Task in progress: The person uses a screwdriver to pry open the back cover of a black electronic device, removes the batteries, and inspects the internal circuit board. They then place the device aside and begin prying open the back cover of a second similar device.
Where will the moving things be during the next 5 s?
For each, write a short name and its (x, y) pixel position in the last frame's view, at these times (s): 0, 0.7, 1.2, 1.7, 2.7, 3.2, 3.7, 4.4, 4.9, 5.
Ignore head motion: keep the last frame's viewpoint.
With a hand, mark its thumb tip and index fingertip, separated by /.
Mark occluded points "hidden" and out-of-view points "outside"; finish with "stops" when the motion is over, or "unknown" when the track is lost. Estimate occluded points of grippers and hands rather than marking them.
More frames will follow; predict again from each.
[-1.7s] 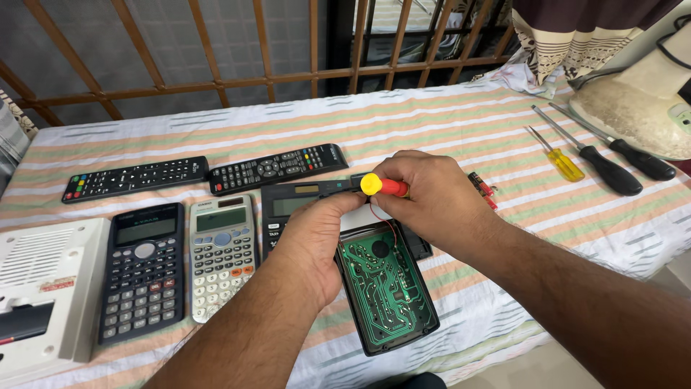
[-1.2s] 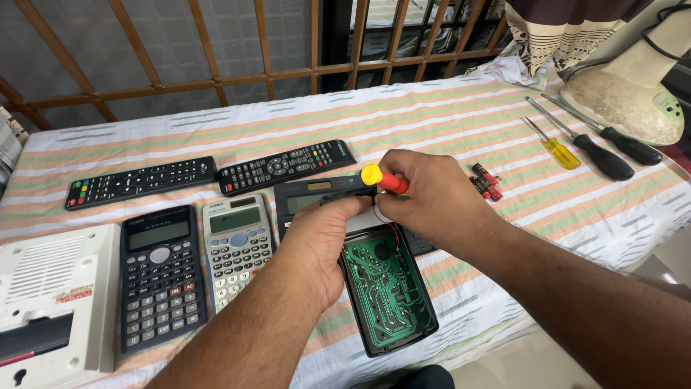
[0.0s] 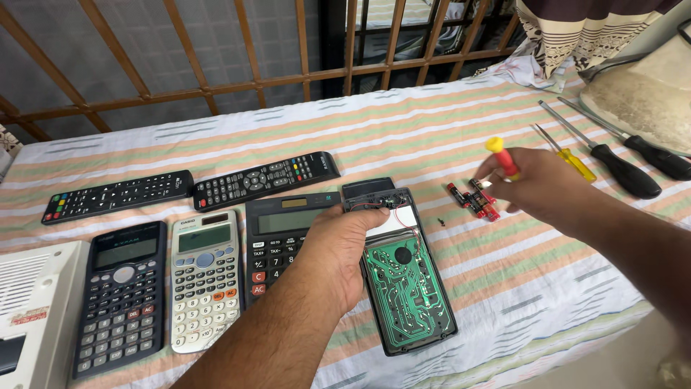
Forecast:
red and yellow screwdriver: (504, 161) (524, 178) (517, 181) (516, 185) (473, 213) (489, 192) (468, 165) (491, 151) (485, 171) (482, 179)
opened calculator with green circuit board: (402, 272) (393, 278) (389, 281) (386, 281) (387, 210) (380, 182) (370, 143) (380, 90) (374, 121) (369, 137)
small silver button cell battery: (485, 185) (500, 203) (497, 203) hidden hidden hidden hidden hidden hidden hidden
left hand: (387, 208)/(387, 202) (373, 217)/(372, 211) (365, 216)/(359, 212) (361, 217)/(360, 214) (354, 154)/(360, 145) (369, 182)/(378, 162) (357, 136)/(357, 118) (372, 159)/(366, 113) (367, 180)/(371, 151) (359, 170)/(366, 159)
right hand: (491, 184)/(483, 180) (506, 206)/(503, 201) (505, 206)/(501, 203) (498, 206)/(504, 209) (418, 218)/(403, 210) (431, 182)/(430, 165) (410, 173)/(400, 154) (430, 156)/(413, 140) (425, 180)/(408, 165) (426, 191)/(408, 178)

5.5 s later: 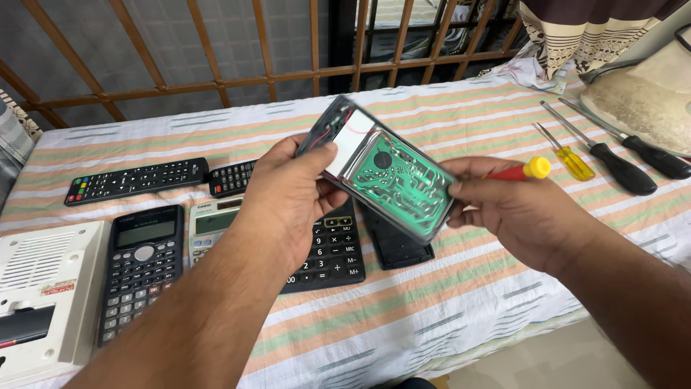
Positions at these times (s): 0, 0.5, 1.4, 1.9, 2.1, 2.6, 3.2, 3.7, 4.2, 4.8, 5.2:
red and yellow screwdriver: (512, 173) (522, 165) (465, 238) (510, 176) (539, 179) (548, 164) (469, 157) (454, 156) (444, 137) (443, 161) (436, 148)
opened calculator with green circuit board: (378, 170) (388, 170) (394, 180) (384, 212) (399, 183) (397, 152) (411, 173) (414, 173) (410, 184) (404, 178) (405, 182)
left hand: (331, 145)/(336, 142) (337, 181)/(346, 160) (389, 175)/(373, 107) (378, 199)/(390, 167) (353, 186)/(355, 172) (345, 140)/(347, 128) (407, 179)/(414, 164) (410, 188)/(416, 165) (409, 200)/(413, 175) (401, 193)/(404, 174) (405, 200)/(404, 173)
right hand: (458, 185)/(432, 181) (468, 163)/(459, 149) (414, 248)/(407, 255) (450, 171)/(429, 165) (474, 167)/(463, 160) (479, 155)/(465, 148) (428, 158)/(423, 113) (418, 156)/(409, 116) (408, 154)/(416, 123) (406, 159)/(403, 118) (401, 163)/(405, 122)

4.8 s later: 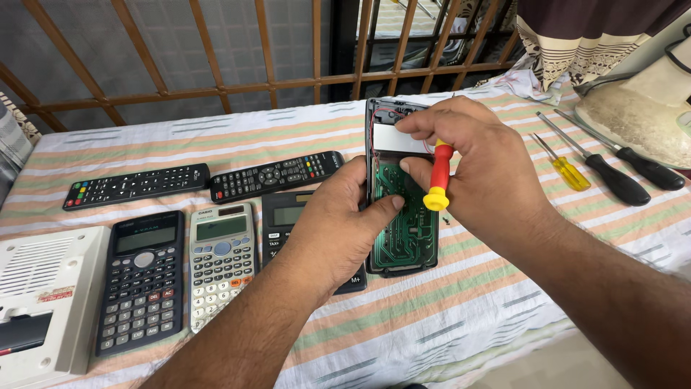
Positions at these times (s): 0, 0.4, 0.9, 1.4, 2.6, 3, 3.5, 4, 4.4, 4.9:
red and yellow screwdriver: (441, 171) (434, 157) (437, 167) (431, 163) (437, 190) (439, 194) (437, 177) (420, 177) (416, 183) (400, 178)
opened calculator with green circuit board: (403, 187) (403, 191) (407, 194) (401, 207) (414, 233) (422, 240) (426, 237) (410, 234) (409, 236) (400, 230)
left hand: (399, 202)/(402, 183) (403, 208)/(402, 182) (406, 212)/(406, 186) (402, 224)/(397, 195) (415, 250)/(414, 216) (423, 257)/(420, 224) (428, 254)/(415, 225) (416, 248)/(406, 220) (412, 250)/(403, 218) (404, 244)/(398, 211)
right hand: (404, 168)/(401, 128) (399, 172)/(403, 132) (400, 174)/(398, 134) (396, 181)/(400, 143) (408, 201)/(402, 165) (413, 209)/(409, 173) (400, 193)/(401, 171) (382, 192)/(387, 169) (384, 196)/(381, 168) (368, 193)/(377, 164)

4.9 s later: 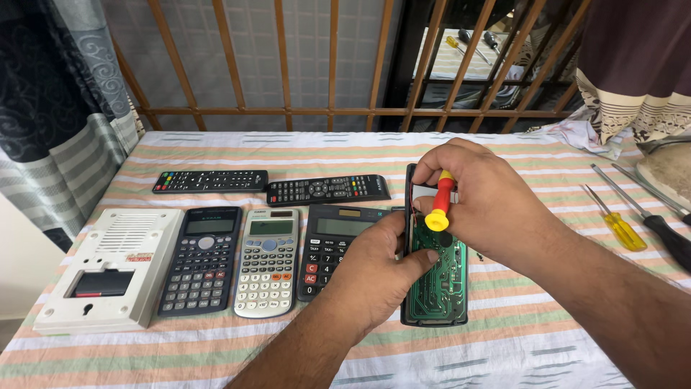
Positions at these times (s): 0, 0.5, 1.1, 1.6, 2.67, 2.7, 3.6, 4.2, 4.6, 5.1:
red and yellow screwdriver: (442, 198) (443, 197) (432, 205) (426, 205) (429, 207) (428, 208) (420, 202) (421, 196) (420, 207) (424, 219)
opened calculator with green circuit board: (436, 244) (430, 236) (424, 238) (416, 248) (420, 253) (420, 254) (422, 248) (422, 245) (414, 251) (418, 256)
left hand: (438, 257)/(435, 229) (427, 246)/(426, 220) (425, 247)/(419, 225) (419, 259)/(417, 232) (422, 263)/(418, 234) (422, 263)/(419, 233) (424, 258)/(416, 236) (419, 250)/(417, 230) (410, 254)/(414, 225) (418, 252)/(419, 233)
right hand: (410, 207)/(421, 183) (411, 205)/(419, 180) (405, 220)/(407, 183) (398, 229)/(401, 193) (398, 232)/(407, 195) (398, 231)/(406, 193) (423, 218)/(409, 187) (407, 201)/(401, 185) (395, 208)/(400, 189) (403, 217)/(403, 186)

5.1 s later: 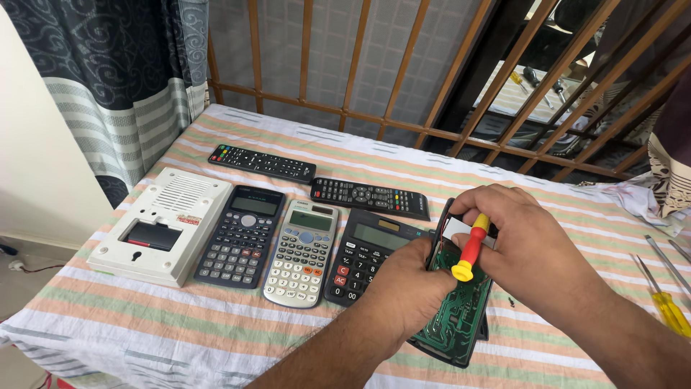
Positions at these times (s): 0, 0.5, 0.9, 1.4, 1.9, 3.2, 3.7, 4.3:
red and yellow screwdriver: (472, 249) (524, 243) (519, 250) (499, 274) (457, 325) (472, 300) (458, 299) (464, 282)
opened calculator with green circuit board: (457, 284) (444, 287) (429, 286) (416, 285) (408, 289) (408, 281) (397, 265) (426, 260)
black calculator back cover: (483, 322) (483, 322) (483, 322) (483, 322) (461, 276) (463, 259) (455, 263) (464, 259)
left hand: (459, 280)/(459, 261) (442, 236)/(446, 249) (415, 231)/(428, 249) (401, 230)/(411, 248) (390, 237)/(400, 249) (391, 243)/(402, 246) (386, 240)/(394, 234) (421, 241)/(418, 234)
right hand: (451, 242)/(456, 212) (481, 225)/(486, 207) (482, 234)/(481, 218) (463, 258)/(473, 238) (446, 336)/(437, 275) (465, 298)/(468, 264) (455, 307)/(459, 275) (427, 279)/(466, 238)

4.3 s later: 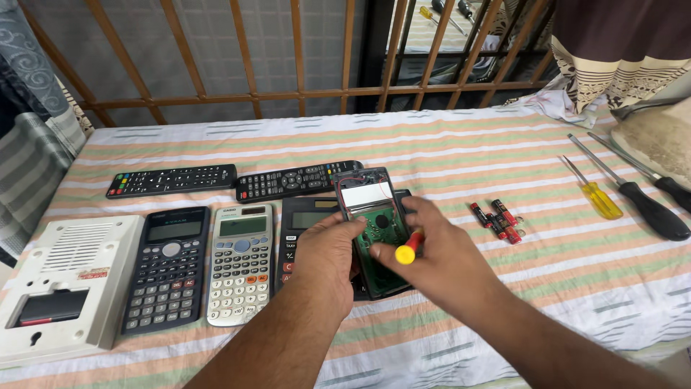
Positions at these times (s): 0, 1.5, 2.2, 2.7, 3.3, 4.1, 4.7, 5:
red and yellow screwdriver: (412, 243) (403, 250) (431, 236) (397, 267) (381, 258) (635, 172) (419, 237) (401, 252)
opened calculator with green circuit board: (375, 231) (403, 234) (426, 224) (434, 223) stops
black calculator back cover: (404, 221) (413, 215) (436, 218) (434, 227) stops
left hand: (362, 215)/(358, 208) (338, 259)/(328, 247) (329, 260)/(304, 221) (341, 264)/(314, 213) (327, 255)/(306, 218) (357, 250)/(341, 206) (360, 238)/(344, 200) (311, 169)/(289, 188)
right hand: (375, 253)/(405, 198) (389, 266)/(425, 222) (416, 249)/(448, 212) (373, 259)/(382, 242) (355, 256)/(376, 246) (505, 176)/(493, 186) (386, 232)/(388, 227) (371, 251)/(378, 235)

